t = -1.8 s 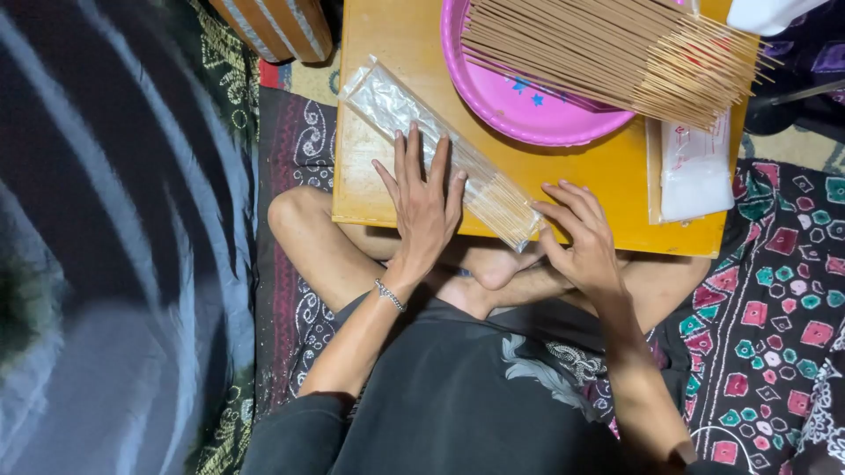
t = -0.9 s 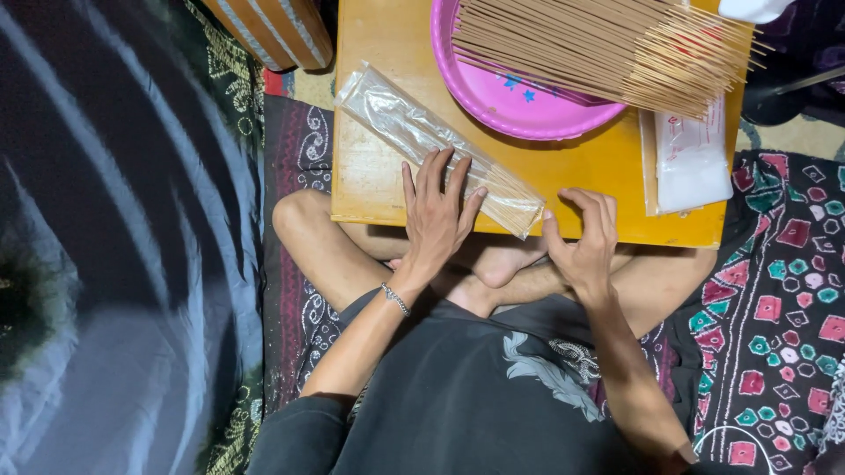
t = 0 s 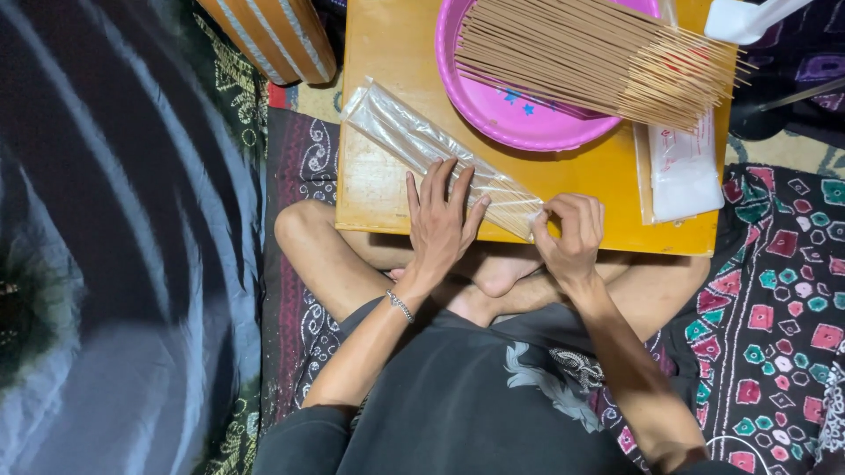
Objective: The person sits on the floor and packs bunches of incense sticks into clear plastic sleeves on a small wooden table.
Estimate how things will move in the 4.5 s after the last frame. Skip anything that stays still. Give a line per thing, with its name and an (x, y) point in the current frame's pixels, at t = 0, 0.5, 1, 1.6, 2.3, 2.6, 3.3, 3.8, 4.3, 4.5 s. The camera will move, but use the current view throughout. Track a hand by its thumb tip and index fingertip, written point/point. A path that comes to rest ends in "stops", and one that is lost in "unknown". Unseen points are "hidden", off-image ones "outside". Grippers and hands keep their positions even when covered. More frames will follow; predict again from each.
clear plastic sleeve of incense sticks: (444, 161) (448, 161) (453, 163) (453, 163) (452, 165) (449, 165) (495, 209) (503, 208) stops
left hand: (489, 197)/(472, 167) (491, 196)/(474, 166) (492, 198)/(476, 168) (494, 197)/(477, 167) (494, 199)/(477, 169) (483, 197)/(467, 167) (507, 253)/(500, 217) (489, 252)/(485, 210) (472, 245)/(467, 209) (479, 254)/(466, 212)
right hand: (546, 207)/(544, 204) (555, 221)/(565, 203) (563, 206)/(555, 198) (545, 213)/(554, 210) (567, 240)/(575, 232) (552, 213)/(555, 200) (557, 225)/(553, 197) (506, 244)/(527, 205) (524, 243)/(526, 226) (519, 246)/(523, 226)

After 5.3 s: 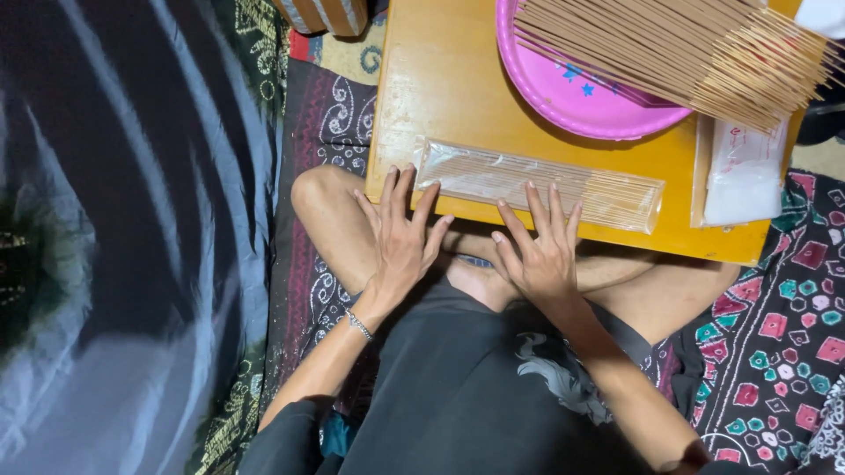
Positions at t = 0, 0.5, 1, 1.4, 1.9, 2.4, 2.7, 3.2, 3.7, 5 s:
left hand: (455, 217)/(439, 184) (449, 216)/(438, 185) (447, 218)/(439, 185) (468, 230)/(466, 192) (473, 228)/(470, 188) (530, 242)/(535, 196) (531, 232)/(535, 186) (528, 229)/(530, 181) (524, 230)/(527, 182) (730, 84)/(746, 51)
right hand: (493, 233)/(498, 201) (459, 221)/(466, 190) (459, 235)/(472, 189) (465, 236)/(478, 188) (536, 248)/(564, 207) (538, 233)/(571, 192) (539, 226)/(565, 187) (527, 224)/(555, 180) (527, 224)/(552, 186) (751, 102)/(755, 107)

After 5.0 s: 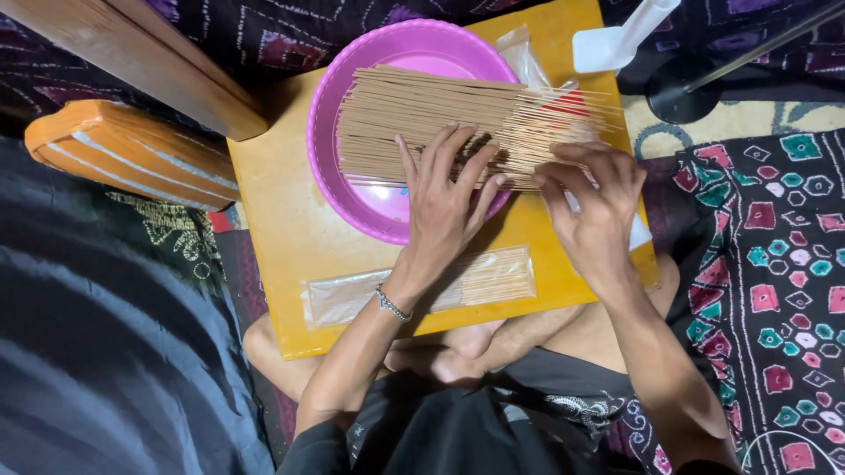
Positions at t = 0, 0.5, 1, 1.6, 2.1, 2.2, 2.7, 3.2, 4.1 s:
clear plastic sleeve of incense sticks: (419, 286) (419, 286) (413, 293) (421, 286) (378, 273) (377, 271) (349, 261) (340, 250) (333, 257)
single incense stick: (449, 182) (438, 243) (551, 290) (582, 309) (542, 311) (538, 310) (526, 307) (556, 320) (551, 325)
left hand: (502, 173)/(497, 146) (487, 248)/(484, 232) (459, 316)/(454, 309) (451, 330)/(432, 299) (389, 307)/(374, 309) (388, 304)/(377, 305) (387, 307)/(374, 290) (413, 303)/(389, 272) (425, 313)/(421, 313)
right hand: (532, 174)/(540, 174) (515, 250)/(527, 217) (485, 308)/(487, 297) (498, 301)/(496, 294) (467, 306)/(464, 294) (463, 307)/(460, 294) (457, 301)/(455, 290) (467, 309)/(465, 301) (468, 314)/(456, 301)

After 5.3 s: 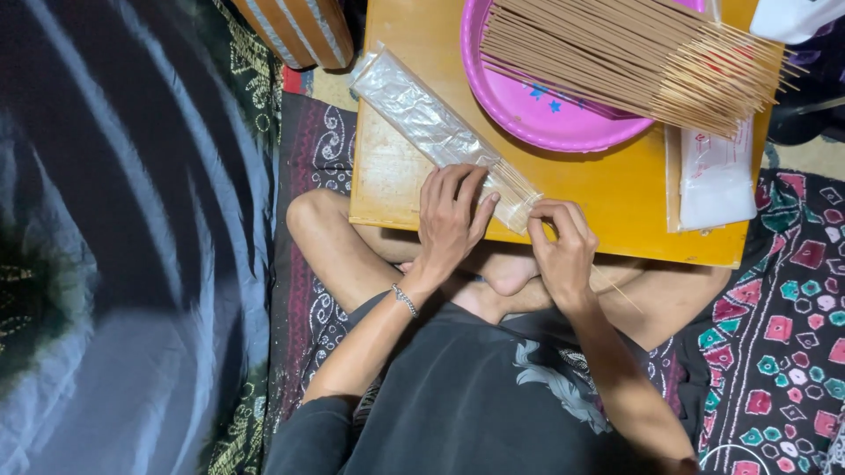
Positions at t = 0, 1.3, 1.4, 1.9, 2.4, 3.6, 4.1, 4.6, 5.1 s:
clear plastic sleeve of incense sticks: (446, 140) (450, 139) (450, 139) (450, 141) (450, 140) (453, 139) (451, 138) (454, 139) (471, 161)
single incense stick: (541, 222) (497, 167) (489, 159) (486, 158) (466, 140) hidden hidden hidden hidden
left hand: (500, 193)/(486, 167) (506, 192)/(495, 167) (505, 193)/(494, 167) (505, 194)/(494, 168) (506, 193)/(495, 167) (507, 192)/(497, 166) (507, 193)/(495, 167) (508, 194)/(495, 165) (530, 227)/(518, 194)
right hand: (535, 212)/(531, 219) (568, 232)/(573, 229) (562, 228)/(569, 226) (566, 233)/(572, 230) (550, 211)/(559, 209) (555, 215)/(563, 208) (541, 215)/(547, 212) (560, 221)/(564, 224) (568, 222)/(573, 222)

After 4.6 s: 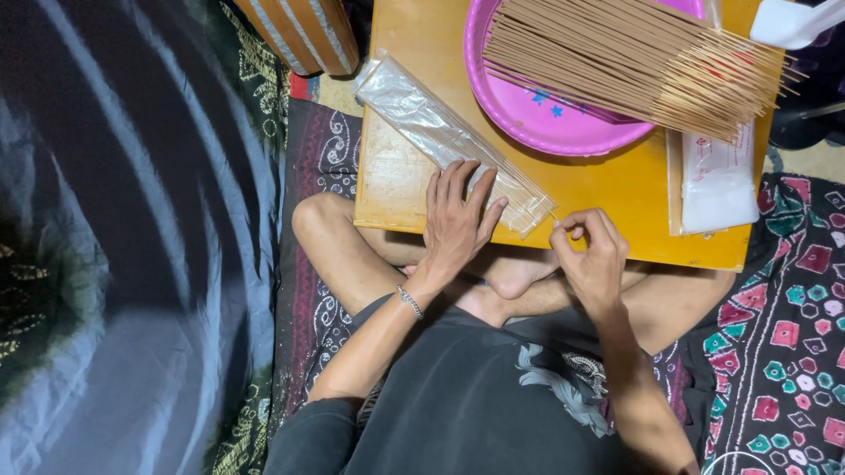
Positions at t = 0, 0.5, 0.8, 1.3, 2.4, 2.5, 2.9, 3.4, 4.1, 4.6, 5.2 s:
clear plastic sleeve of incense sticks: (454, 144) (471, 165) (506, 198) (513, 199) (535, 203) (534, 204) (533, 205) (502, 180) stops
left hand: (508, 198)/(495, 169) (530, 231)/(518, 198) (571, 279)/(568, 239) (517, 234)/(508, 199) (522, 237)/(514, 192) (522, 237)/(514, 192) (521, 237)/(513, 193) (517, 211)/(508, 167) (538, 228)/(533, 182) stops
right hand: (560, 225)/(564, 228) (568, 226)/(573, 226) (630, 236)/(621, 230) (534, 235)/(547, 209) (530, 226)/(551, 185) (530, 227)/(551, 186) (546, 228)/(570, 190) (575, 226)/(613, 189) (600, 220)/(604, 210) (587, 226)/(603, 205) (582, 229)/(597, 210)

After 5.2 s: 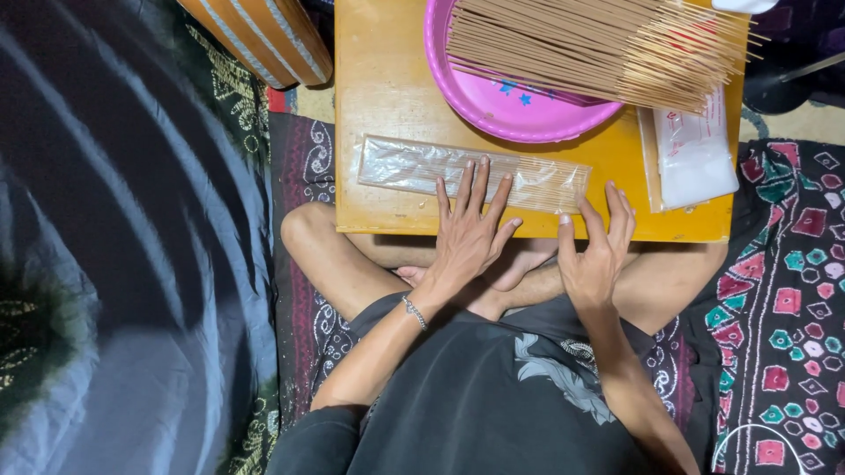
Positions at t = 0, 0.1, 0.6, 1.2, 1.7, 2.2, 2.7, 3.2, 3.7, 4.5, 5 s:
clear plastic sleeve of incense sticks: (474, 175) (473, 175) (473, 175) (470, 175) (471, 178) (466, 178) (462, 180) (459, 183) (429, 185) (431, 185) (425, 181)
left hand: (519, 219)/(510, 176) (519, 218)/(510, 175) (519, 219)/(510, 176) (519, 221)/(510, 177) (522, 226)/(511, 180) (514, 224)/(504, 180) (471, 212)/(457, 172) (457, 226)/(460, 182) (436, 172)/(428, 148) (431, 193)/(427, 174) (422, 193)/(412, 164)
right hand: (563, 216)/(576, 196) (565, 217)/(578, 199) (557, 215)/(579, 189) (557, 217)/(577, 191) (565, 221)/(578, 199) (582, 208)/(586, 200) (476, 213)/(488, 178) (474, 215)/(487, 173) (464, 205)/(470, 197) (449, 195)/(441, 174) (443, 190)/(429, 169)

